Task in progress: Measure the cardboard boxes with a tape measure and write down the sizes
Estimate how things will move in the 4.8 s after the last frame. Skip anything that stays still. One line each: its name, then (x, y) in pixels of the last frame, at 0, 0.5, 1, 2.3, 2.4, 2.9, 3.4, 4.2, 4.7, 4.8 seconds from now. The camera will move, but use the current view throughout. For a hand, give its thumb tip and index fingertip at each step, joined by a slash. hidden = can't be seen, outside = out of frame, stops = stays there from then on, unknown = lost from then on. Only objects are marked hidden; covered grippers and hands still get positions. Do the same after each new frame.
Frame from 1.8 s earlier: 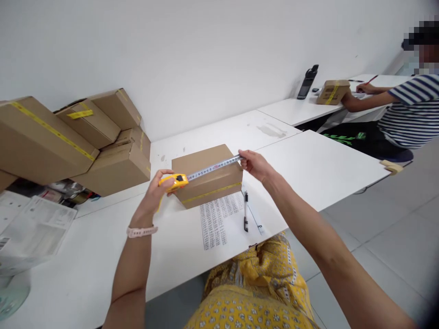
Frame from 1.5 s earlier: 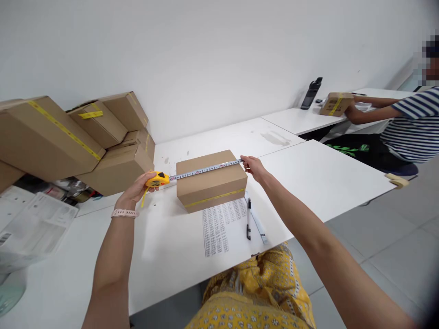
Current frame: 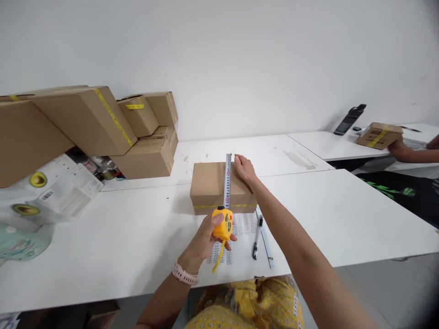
cardboard box with yellow tape: (222, 187) (222, 187) (222, 187) (231, 183) (230, 184) (229, 184) (229, 185) (230, 201) (228, 182) (229, 184)
yellow tape measure: (222, 224) (230, 223) (233, 222) (227, 233) (235, 245) (240, 259) (243, 259) (187, 228) (196, 206) (195, 209)
left hand: (225, 215)/(230, 218) (231, 210)/(236, 214) (236, 213)/(238, 215) (231, 234)/(226, 218) (242, 244)/(235, 228) (247, 259)/(243, 243) (254, 267)/(244, 243) (188, 221)/(184, 215) (202, 202)/(194, 198) (205, 209)/(194, 200)
right hand: (236, 154)/(232, 153) (227, 164)/(224, 160) (228, 164)/(225, 159) (253, 162)/(248, 164) (253, 163)/(248, 165) (252, 167)/(236, 156) (250, 168)/(235, 160) (263, 201)/(273, 185) (256, 199)/(261, 191) (260, 200)/(264, 193)

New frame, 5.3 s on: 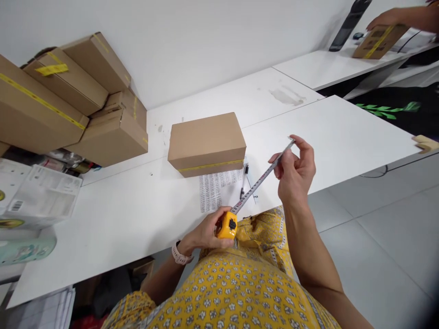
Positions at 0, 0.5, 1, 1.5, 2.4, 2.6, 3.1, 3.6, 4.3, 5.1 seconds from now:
yellow tape measure: (227, 226) (217, 201) (185, 140) stops
black and clear pen: (244, 182) (244, 182) (246, 173) (280, 196) (264, 179) stops
left hand: (235, 243)/(236, 211) (226, 214)/(213, 182) (191, 145)/(182, 127) (233, 197)/(237, 175) stops
right hand: (286, 149)/(285, 138) (244, 191)/(245, 187) (247, 184)/(244, 176) (277, 185)/(274, 189) (245, 176)/(251, 182) stops

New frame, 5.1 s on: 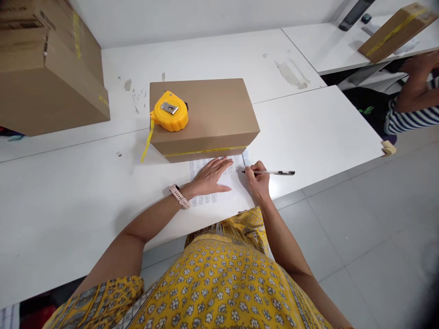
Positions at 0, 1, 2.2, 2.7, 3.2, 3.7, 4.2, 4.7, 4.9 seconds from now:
yellow tape measure: (171, 111) (171, 111) (171, 111) (171, 111) (171, 111) (171, 111) (171, 111) (170, 109) (207, 136)
black and clear pen: (268, 172) (265, 166) (265, 167) (266, 167) (265, 166) (276, 170) (238, 173) stops
left hand: (228, 188)/(234, 163) (228, 188)/(234, 163) (229, 188)/(235, 163) (228, 188)/(235, 163) (228, 189)/(235, 163) (228, 188)/(233, 163) (221, 169)/(225, 160) (188, 119)/(163, 93) (204, 119)/(204, 111)
right hand: (246, 165)/(251, 173) (244, 166)/(248, 170) (244, 166)/(248, 170) (245, 165)/(249, 170) (245, 165)/(250, 170) (253, 162)/(255, 167) (258, 166)/(252, 151) (261, 165)/(256, 156) (275, 160)/(264, 156)

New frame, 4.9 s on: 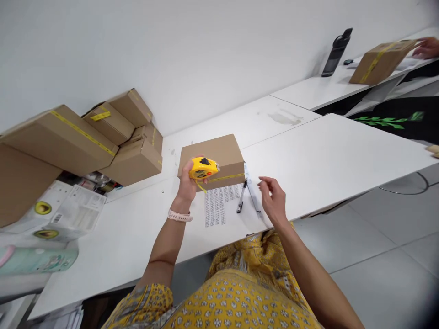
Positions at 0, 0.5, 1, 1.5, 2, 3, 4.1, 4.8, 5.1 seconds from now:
yellow tape measure: (204, 168) (209, 171) (167, 160) (172, 161) (171, 163) (213, 204) (219, 192) (233, 230) (240, 237)
left hand: (196, 159)/(202, 156) (199, 160)/(207, 159) (164, 151)/(167, 157) (168, 152)/(173, 157) (167, 154)/(173, 159) (206, 199)/(218, 195) (213, 181)/(223, 184) (234, 242)/(237, 215) (245, 251)/(245, 225)
right hand: (263, 180)/(258, 179) (219, 157)/(227, 171) (238, 141)/(245, 148) (233, 144)/(240, 150) (232, 144)/(240, 150) (221, 131)/(221, 131) (214, 143)/(212, 140) (234, 145)/(235, 138) (258, 148)/(258, 138)

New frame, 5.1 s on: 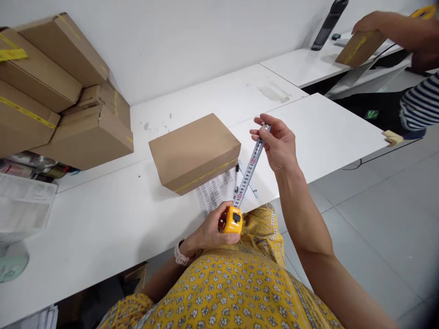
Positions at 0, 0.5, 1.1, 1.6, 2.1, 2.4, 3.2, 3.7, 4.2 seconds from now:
cardboard box with yellow tape: (195, 154) (195, 154) (200, 153) (198, 143) (195, 133) stops
yellow tape measure: (232, 221) (172, 212) (158, 193) (142, 162) (166, 173) (205, 186) (219, 188) (221, 188) (208, 170)
left hand: (241, 237)/(238, 210) (182, 211)/(165, 201) (154, 190)/(153, 183) (136, 157)/(140, 153) (171, 173)/(164, 160) (210, 188)/(206, 174) (226, 192)/(216, 178) (227, 194)/(218, 179) (215, 172)/(208, 158)
right hand: (258, 127)/(256, 115) (248, 144)/(247, 134) (238, 150)/(236, 141) (226, 119)/(233, 107) (217, 100)/(210, 105) (216, 100)/(206, 99) (209, 108)/(194, 103) stops

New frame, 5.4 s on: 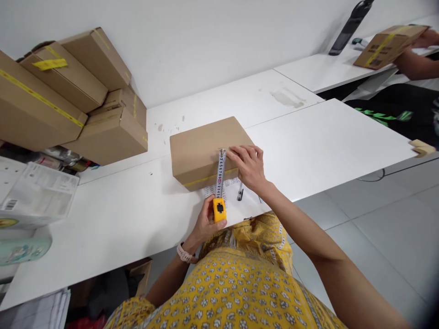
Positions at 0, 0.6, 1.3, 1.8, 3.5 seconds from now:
yellow tape measure: (219, 209) (232, 219) (194, 156) (197, 148) (204, 132)
black and clear pen: (241, 191) (241, 191) (248, 180) (248, 177) (261, 177)
paper sheet with written numbers: (232, 199) (232, 199) (232, 199) (232, 199) (226, 186)
left hand: (226, 222)/(216, 198) (241, 235)/(229, 198) (205, 165)/(205, 150) (217, 169)/(208, 145) (251, 223)/(258, 199)
right hand: (237, 159)/(222, 152) (249, 164)/(245, 163) (243, 185)/(243, 180) (244, 185)/(242, 184) (253, 175)/(259, 180)

